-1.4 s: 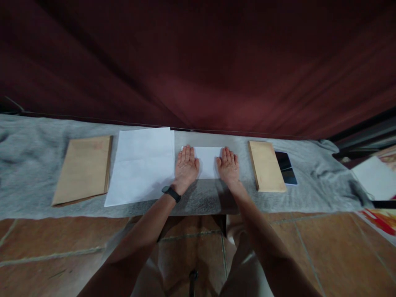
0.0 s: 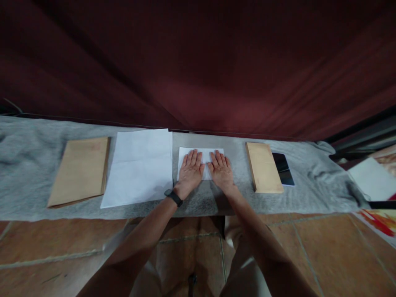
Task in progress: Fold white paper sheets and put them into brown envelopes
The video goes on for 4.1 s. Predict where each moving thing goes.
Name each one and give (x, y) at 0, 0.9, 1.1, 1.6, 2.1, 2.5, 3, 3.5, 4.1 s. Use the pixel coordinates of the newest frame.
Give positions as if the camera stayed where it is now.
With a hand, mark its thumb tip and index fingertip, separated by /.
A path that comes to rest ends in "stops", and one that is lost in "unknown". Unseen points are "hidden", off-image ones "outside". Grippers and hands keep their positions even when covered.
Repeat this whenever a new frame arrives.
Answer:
folded white paper sheet: (203, 164) (203, 164) (204, 163) (219, 140) (200, 164) stops
right hand: (210, 165)/(212, 154) (225, 161)/(226, 157) (225, 162)/(225, 159) (238, 149)/(234, 149) (203, 183)/(197, 181) (208, 167)/(203, 162) (199, 160)/(197, 152) (208, 159)/(210, 149) (204, 159)/(199, 152)

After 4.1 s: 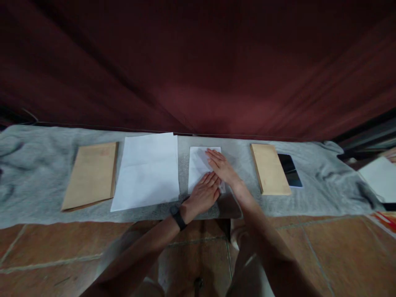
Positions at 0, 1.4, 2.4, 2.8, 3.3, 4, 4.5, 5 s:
left hand: (218, 188)/(221, 178) (219, 209)/(225, 196) (207, 165)/(204, 155) (201, 163)/(196, 152) (208, 166)/(207, 155) (213, 170)/(213, 160) (208, 168)/(206, 157) (204, 168)/(202, 157)
right hand: (209, 162)/(204, 154) (216, 156)/(219, 147) (205, 187)/(203, 175) (212, 187)/(211, 173) (215, 189)/(213, 176) (208, 198)/(206, 184) (211, 196)/(208, 183) (219, 192)/(214, 179)

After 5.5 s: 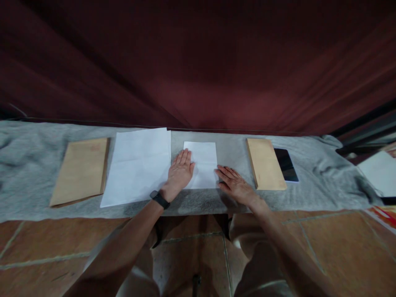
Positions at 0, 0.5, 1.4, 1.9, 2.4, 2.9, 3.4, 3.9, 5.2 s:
left hand: (192, 164)/(189, 152) (209, 182)/(210, 167) (202, 190)/(205, 178) (201, 190)/(207, 181) (198, 188)/(207, 180) (200, 189)/(209, 182) (188, 181)/(192, 178) (188, 180)/(187, 182) (178, 189)/(198, 181)
right hand: (220, 184)/(215, 171) (207, 193)/(203, 179) (220, 189)/(210, 177) (216, 190)/(210, 178) (215, 187)/(209, 178) (220, 184)/(210, 182) (218, 182)/(216, 185) (217, 180)/(223, 188) (222, 189)/(207, 182)

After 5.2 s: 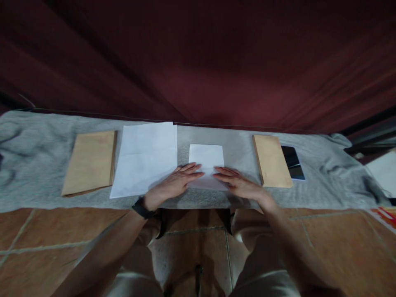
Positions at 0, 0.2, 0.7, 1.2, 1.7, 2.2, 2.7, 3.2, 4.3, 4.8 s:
left hand: (184, 183)/(204, 176) (183, 183)/(204, 177) (190, 191)/(205, 178) (191, 192)/(205, 178) (189, 191)/(205, 177) (189, 190)/(205, 177) (187, 189)/(206, 176) (186, 186)/(203, 178) (212, 176)/(208, 159) (203, 170)/(198, 154)
right hand: (228, 184)/(213, 177) (225, 176)/(214, 173) (206, 171)/(202, 160) (206, 158)/(207, 146) (208, 156)/(218, 146) (208, 163)/(219, 151) (209, 171)/(215, 157) (204, 180)/(206, 165) (210, 178)/(208, 163) (218, 167)/(221, 155)

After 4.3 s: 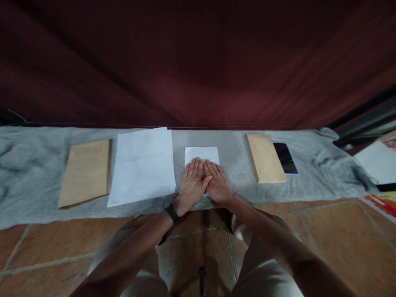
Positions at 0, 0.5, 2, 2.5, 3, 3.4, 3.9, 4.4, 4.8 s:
left hand: (209, 177)/(204, 161) (199, 171)/(194, 157) (198, 163)/(192, 151) (203, 173)/(202, 158) (202, 180)/(201, 165) (201, 180)/(198, 164) (206, 195)/(208, 179) (200, 196)/(208, 183) (198, 193)/(207, 180)
right hand: (207, 179)/(204, 165) (214, 167)/(216, 156) (212, 160)/(216, 150) (209, 168)/(209, 156) (206, 173)/(208, 161) (210, 173)/(211, 160) (221, 175)/(219, 162) (226, 192)/(215, 176) (223, 192)/(213, 178)

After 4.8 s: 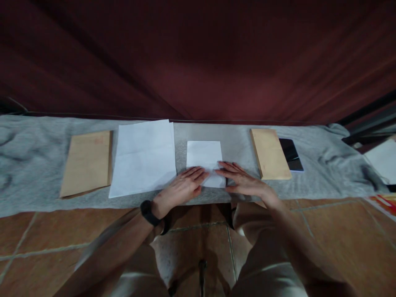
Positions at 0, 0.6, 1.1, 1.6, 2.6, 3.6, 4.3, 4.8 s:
folded white paper sheet: (205, 164) (205, 161) (206, 162) (205, 159) (205, 157) (205, 153) stops
left hand: (199, 187)/(209, 175) (196, 177)/(203, 169) (198, 181)/(205, 170) (193, 176)/(197, 172) (190, 161)/(188, 165) (192, 156)/(188, 162) (192, 153)/(189, 159) (191, 153)/(189, 156)
right hand: (225, 187)/(215, 173) (226, 182)/(215, 169) (226, 173)/(213, 167) (220, 175)/(215, 175) (220, 160)/(221, 165) (219, 153)/(223, 157) (220, 149)/(225, 152) (212, 151)/(212, 148)

